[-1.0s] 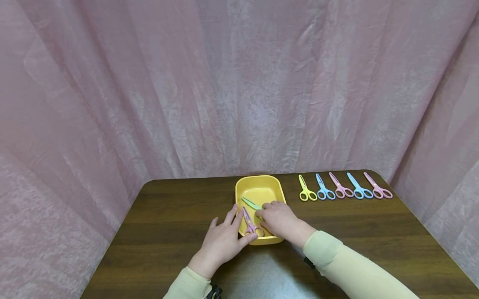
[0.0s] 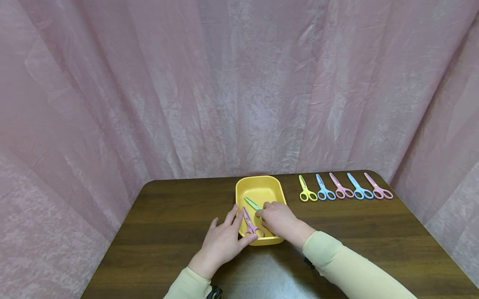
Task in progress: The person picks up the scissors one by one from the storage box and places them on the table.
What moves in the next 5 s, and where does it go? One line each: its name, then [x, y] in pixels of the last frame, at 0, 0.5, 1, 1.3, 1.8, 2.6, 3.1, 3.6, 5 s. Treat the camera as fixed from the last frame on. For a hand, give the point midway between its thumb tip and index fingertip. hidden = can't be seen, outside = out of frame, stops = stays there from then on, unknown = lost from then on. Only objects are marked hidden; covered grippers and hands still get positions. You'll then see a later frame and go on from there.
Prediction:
green scissors: [257, 208] [258, 208] [259, 208] [259, 208] [259, 207] [263, 205] [269, 207] [282, 209] [312, 216]
right hand: [258, 220] [259, 220] [258, 220] [259, 220] [259, 220] [261, 217] [265, 220] [278, 222] [306, 228]

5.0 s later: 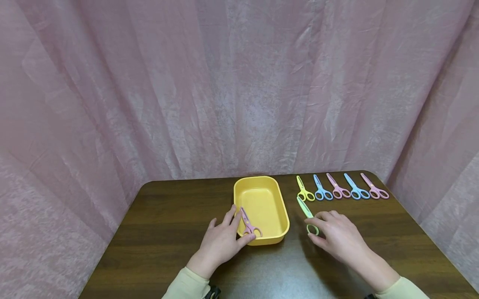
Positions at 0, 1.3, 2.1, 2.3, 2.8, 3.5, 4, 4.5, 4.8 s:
green scissors: [309, 215] [310, 228] [311, 228] [311, 228] [309, 227] [309, 228] [315, 226] [325, 223] [332, 222]
right hand: [304, 227] [307, 241] [306, 242] [306, 242] [305, 241] [306, 243] [311, 241] [320, 238] [326, 236]

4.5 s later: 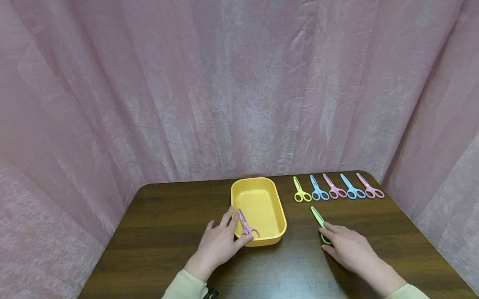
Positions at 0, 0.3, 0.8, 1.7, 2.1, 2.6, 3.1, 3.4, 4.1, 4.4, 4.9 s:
green scissors: [322, 223] [329, 221] [343, 221] [366, 222] [377, 222] [385, 219] stops
right hand: [317, 238] [323, 236] [337, 233] [361, 232] [371, 233] [378, 229] [381, 227] [382, 227] [381, 226] [378, 223] [367, 218]

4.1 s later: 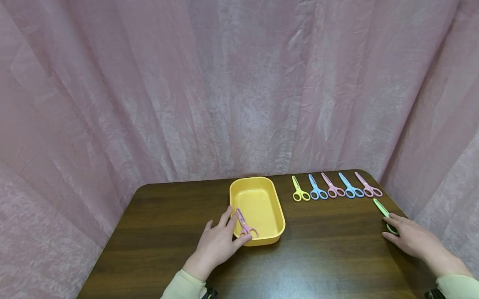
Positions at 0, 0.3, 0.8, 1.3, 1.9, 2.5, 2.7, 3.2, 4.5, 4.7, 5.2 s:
right hand: [380, 225] [377, 222] [365, 217] [351, 215] [333, 214] [313, 215] [307, 215] [294, 217] [267, 219] [264, 219] [259, 218]

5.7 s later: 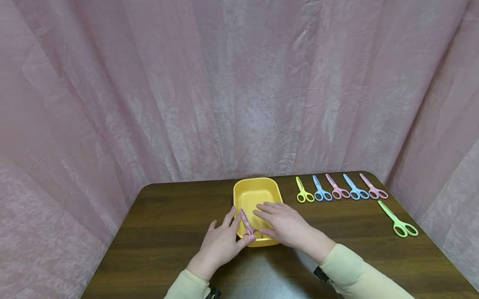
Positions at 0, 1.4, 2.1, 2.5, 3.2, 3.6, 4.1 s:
right hand: [255, 221] [243, 222] [242, 229] [244, 233] [247, 229] stops

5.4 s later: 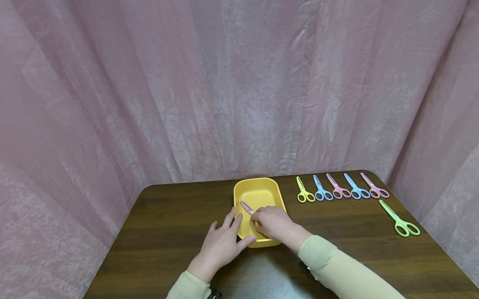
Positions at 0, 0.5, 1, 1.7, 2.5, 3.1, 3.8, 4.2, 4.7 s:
pink scissors: [252, 213] [252, 213] [252, 213] [254, 212] [257, 208] [263, 209] [275, 209] [280, 211] [287, 211]
right hand: [254, 226] [254, 226] [253, 225] [254, 225] [258, 221] [264, 220] [274, 222] [280, 224] [285, 224]

